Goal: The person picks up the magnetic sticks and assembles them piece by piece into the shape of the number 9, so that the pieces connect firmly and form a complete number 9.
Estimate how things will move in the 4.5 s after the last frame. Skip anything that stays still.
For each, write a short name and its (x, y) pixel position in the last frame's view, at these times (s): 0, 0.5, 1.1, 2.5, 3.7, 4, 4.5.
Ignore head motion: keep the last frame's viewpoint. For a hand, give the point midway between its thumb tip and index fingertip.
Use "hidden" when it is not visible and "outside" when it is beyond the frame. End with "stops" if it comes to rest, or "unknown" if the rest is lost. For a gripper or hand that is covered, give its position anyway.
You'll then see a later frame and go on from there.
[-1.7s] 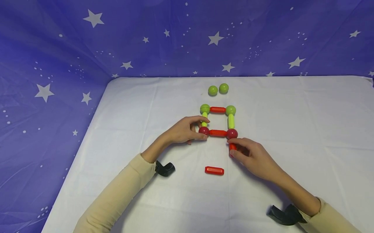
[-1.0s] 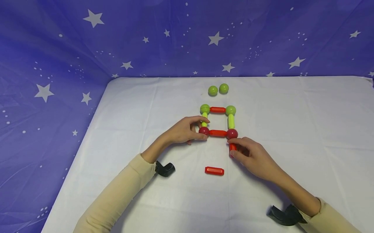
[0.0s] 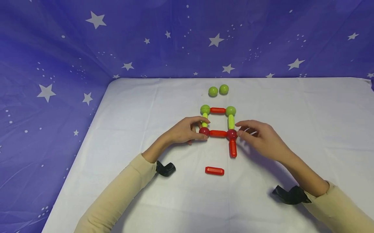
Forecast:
green magnetic ball: (224, 89) (224, 89) (224, 89) (225, 92) (232, 96) (232, 99) (232, 104)
right hand: (236, 130) (236, 97) (224, 87) (225, 91) (230, 96) (230, 99) (229, 104)

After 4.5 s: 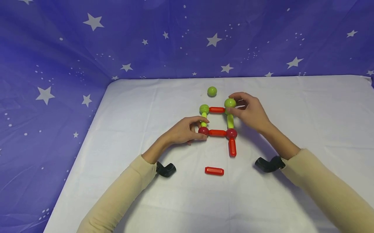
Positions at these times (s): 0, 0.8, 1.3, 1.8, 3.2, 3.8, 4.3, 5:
green magnetic ball: (230, 104) (230, 117) (234, 125) (235, 134) (233, 163) stops
right hand: (228, 104) (227, 118) (231, 127) (234, 136) (230, 166) stops

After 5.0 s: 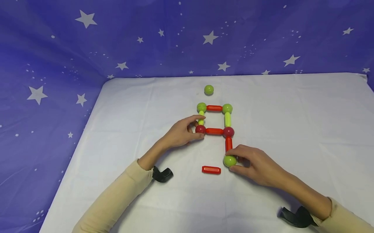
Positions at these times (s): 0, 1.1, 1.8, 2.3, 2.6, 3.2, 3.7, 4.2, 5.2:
red magnetic stick: (212, 170) (212, 170) (212, 169) (210, 162) (206, 160) (209, 160) (213, 161) stops
left hand: (203, 128) (211, 161) (209, 172) (208, 165) (205, 162) (208, 164) (212, 164) stops

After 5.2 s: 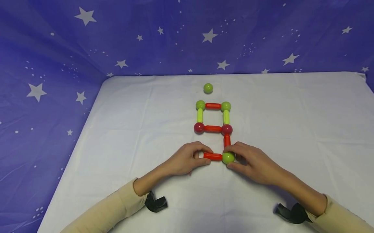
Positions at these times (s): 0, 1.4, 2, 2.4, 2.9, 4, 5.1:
left hand: (211, 159) (198, 135) (198, 95) (204, 84) (208, 84) (206, 87) (201, 86)

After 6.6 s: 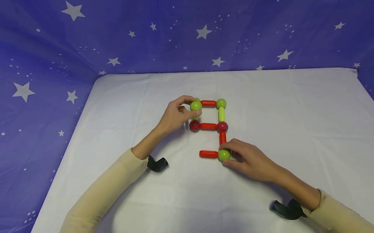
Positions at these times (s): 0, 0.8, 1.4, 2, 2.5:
green magnetic ball: (196, 107) (195, 141) (193, 152) stops
left hand: (197, 107) (196, 144) (193, 155) (194, 157) (194, 158)

